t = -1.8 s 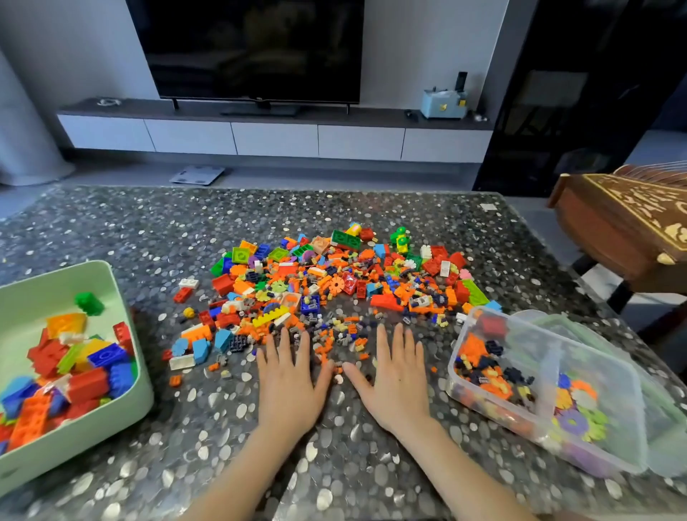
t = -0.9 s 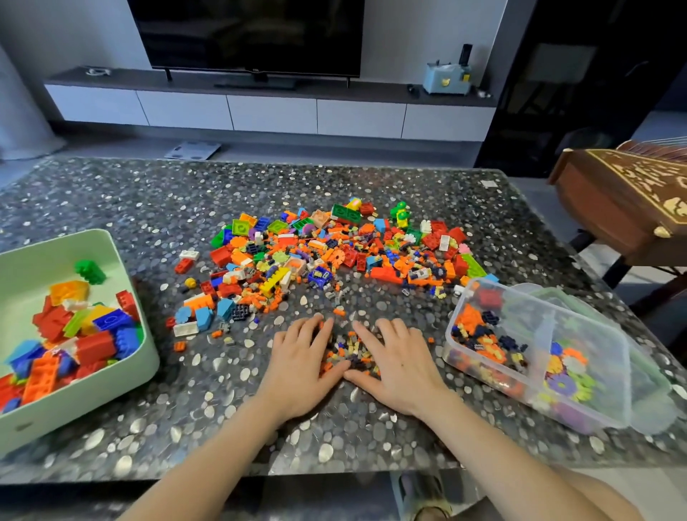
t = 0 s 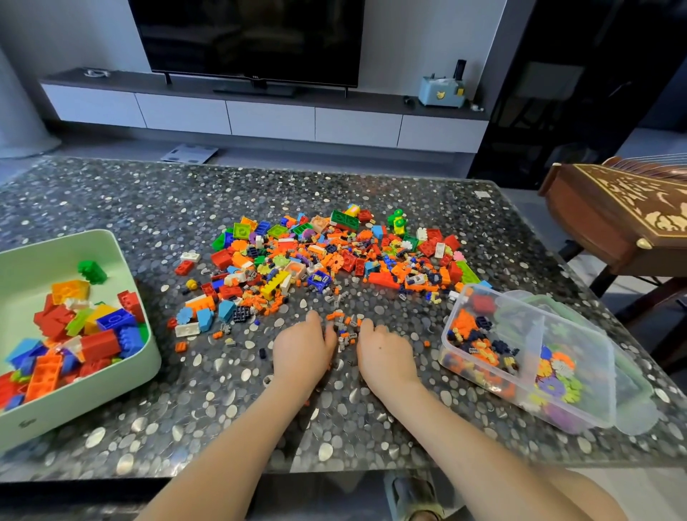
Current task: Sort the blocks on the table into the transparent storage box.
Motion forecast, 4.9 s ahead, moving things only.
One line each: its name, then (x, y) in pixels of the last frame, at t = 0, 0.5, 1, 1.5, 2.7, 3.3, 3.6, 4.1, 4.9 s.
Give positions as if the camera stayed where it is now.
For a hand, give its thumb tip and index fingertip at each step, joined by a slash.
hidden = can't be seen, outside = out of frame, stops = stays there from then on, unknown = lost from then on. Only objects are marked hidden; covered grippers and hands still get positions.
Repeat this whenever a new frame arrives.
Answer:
bunch of tiny orange and black blocks: (343, 338) (343, 336) (416, 310) (500, 329) (482, 340) stops
left hand: (329, 318)/(313, 328) (318, 320)/(309, 315) (323, 287)/(323, 298) (476, 292)/(480, 311) (307, 361)/(288, 322) (327, 341)/(299, 320) (323, 333)/(313, 328) (301, 320)/(303, 307) (423, 287)/(421, 297)
right hand: (369, 379)/(369, 355) (372, 388)/(371, 357) (415, 292)/(421, 302) (503, 310)/(490, 322) (319, 361)/(351, 297) (332, 349)/(349, 336) (348, 341)/(345, 316) (346, 365)/(350, 345) (476, 296)/(462, 291)

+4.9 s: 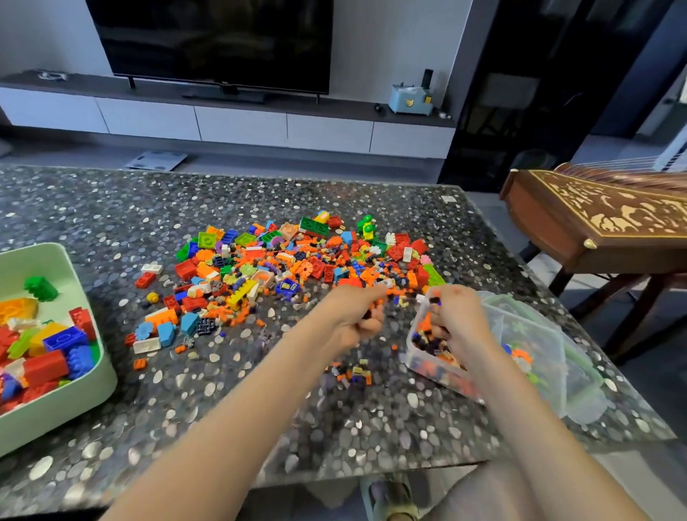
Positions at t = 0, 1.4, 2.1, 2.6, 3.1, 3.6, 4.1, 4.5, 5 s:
left hand: (384, 292)/(381, 302) (262, 352)/(244, 321) (277, 344)/(290, 333) (294, 411)/(281, 348) (297, 363)/(284, 339) (269, 336)/(265, 337) (311, 294)/(316, 312) (453, 308)/(464, 313) (386, 292)/(394, 299)
right hand: (437, 298)/(423, 294) (313, 347)/(344, 315) (293, 324)/(288, 304) (309, 373)/(308, 336) (293, 362)/(308, 350) (324, 368)/(328, 356) (387, 288)/(388, 307) (464, 290)/(454, 315) (454, 277)/(437, 308)

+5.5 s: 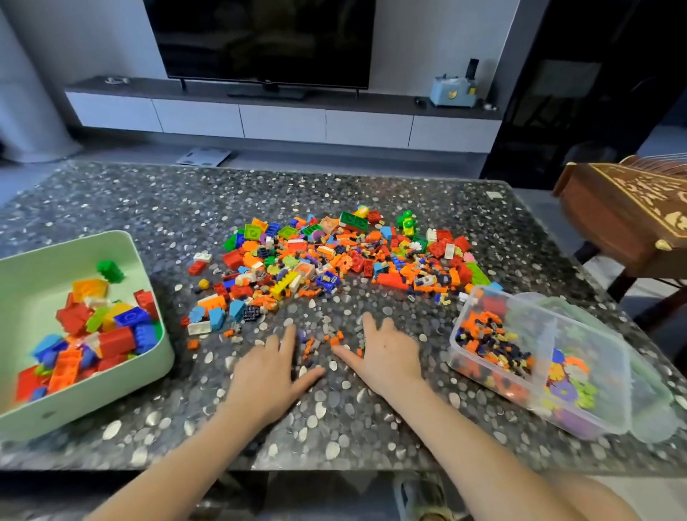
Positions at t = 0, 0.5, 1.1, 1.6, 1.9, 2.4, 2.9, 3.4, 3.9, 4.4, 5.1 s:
left hand: (327, 365)/(293, 312) (320, 338)/(321, 331) (353, 285)/(353, 295) (490, 322)/(497, 320) (447, 289)/(449, 307) (358, 333)/(334, 295) (339, 327)/(343, 312) (503, 291)/(489, 310) (436, 284)/(434, 293) (319, 363)/(293, 350) (322, 336)/(337, 323)
right hand: (334, 343)/(367, 304) (363, 385)/(363, 359) (445, 272)/(449, 296) (522, 304)/(512, 325) (509, 278)/(514, 313) (351, 375)/(381, 353) (395, 319)/(406, 319) (533, 307)/(520, 329) (501, 297)/(495, 327) (357, 322)/(365, 310) (389, 336)/(396, 341)

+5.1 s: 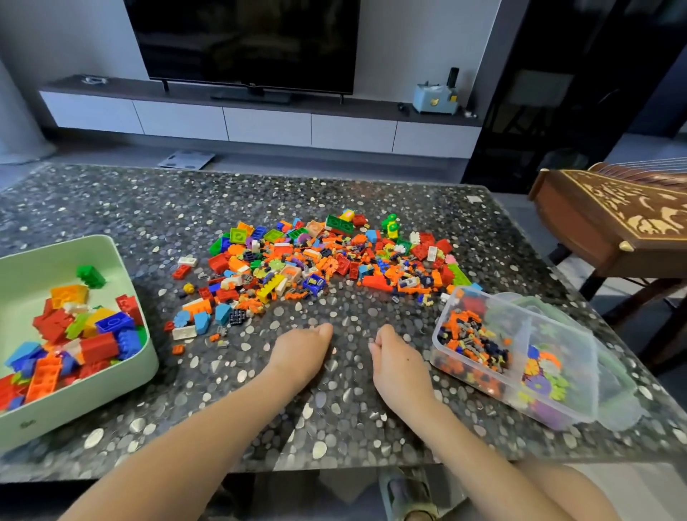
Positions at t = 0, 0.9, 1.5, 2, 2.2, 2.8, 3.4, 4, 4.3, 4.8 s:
transparent storage box: (515, 357) (508, 351) (568, 354) (568, 361) stops
green and yellow block figure: (391, 226) (391, 226) (391, 226) (391, 226) (391, 226) (391, 226) (388, 220) (370, 264) (351, 277) (334, 277)
dark green block: hidden hidden hidden hidden hidden (395, 241) (395, 241) (384, 291) (377, 326) (380, 325)
long red-orange block: (376, 283) (376, 283) (376, 283) (376, 283) (376, 283) (320, 339) (315, 350) (310, 361) stops
left hand: (304, 339)/(319, 326) (444, 292)/(446, 300) (398, 281)/(399, 279) (369, 247)/(358, 229) (372, 247)/(366, 229) (366, 290)/(364, 287) (393, 218)/(390, 205) (378, 245)/(382, 245) (356, 278)/(361, 267) (336, 261)/(337, 249)
right hand: (369, 336)/(376, 342) (484, 370)/(498, 388) (531, 373)/(550, 370) (440, 262)/(464, 257) (424, 258)/(440, 249) (362, 295)/(356, 289) (426, 225)/(438, 223) (384, 258)/(376, 259) (372, 295)/(362, 290) (378, 327)/(369, 309)

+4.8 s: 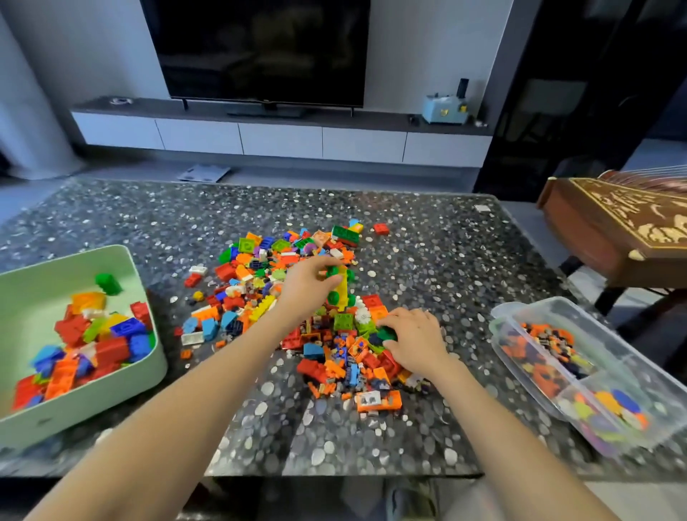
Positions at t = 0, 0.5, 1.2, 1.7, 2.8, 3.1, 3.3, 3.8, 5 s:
green and yellow block figure: (337, 286) (299, 311) (286, 308) (135, 310) (58, 345) stops
dark green block: (383, 334) (375, 317) (372, 316) (159, 313) (135, 333) stops
long red-orange block: (312, 370) (312, 370) (312, 370) hidden (326, 367) (324, 347) (316, 329) hidden (325, 343)
bunch of red and orange blocks: hidden hidden hidden hidden hidden hidden (376, 324) (416, 344) (377, 328)
left hand: (339, 270)/(341, 259) (293, 301)/(287, 285) (270, 291)/(268, 288) (105, 293)/(105, 286) (320, 368)/(318, 357) (322, 344)/(311, 341) (317, 319)/(311, 336) (349, 329)/(338, 345) (352, 327)/(345, 340)
right hand: (381, 336)/(373, 318) (366, 312)/(376, 290) (352, 314)/(370, 311) (140, 300)/(130, 305) (333, 361)/(340, 355) (356, 328)/(359, 333) (377, 326)/(383, 337) (407, 332)/(399, 336) (366, 312)/(364, 325)

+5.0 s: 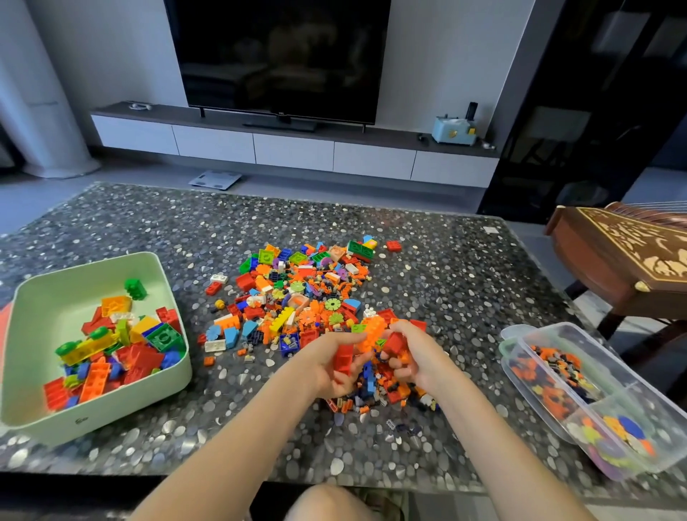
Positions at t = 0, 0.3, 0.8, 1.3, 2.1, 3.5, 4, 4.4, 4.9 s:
long red-orange block: (345, 357) (339, 350) (160, 303) (131, 323) (83, 356) (83, 356) (83, 356) (83, 356) hidden
bunch of red and orange blocks: (396, 345) (382, 339) (218, 311) (125, 338) (125, 338) (125, 338) (125, 338) hidden hidden
light blue block: hidden hidden hidden hidden hidden (329, 336) (318, 328) (183, 292) hidden
flat red block: hidden hidden hidden hidden hidden (390, 360) (378, 333) (249, 309) (151, 312)
left hand: (373, 343)/(364, 355) (364, 337)/(357, 350) (160, 317)/(135, 313) (140, 318)/(126, 297) (350, 348)/(349, 335) (337, 341)/(321, 326) (324, 331)/(311, 323) (190, 300)/(180, 310) (112, 333)/(130, 294)
right hand: (384, 328)/(383, 340) (365, 315)/(367, 338) (222, 313)/(214, 298) (188, 284)/(185, 295) (393, 355)/(398, 342) (382, 363)/(391, 343) (366, 333)/(381, 334) (243, 315)/(244, 309) (193, 314)/(197, 307)

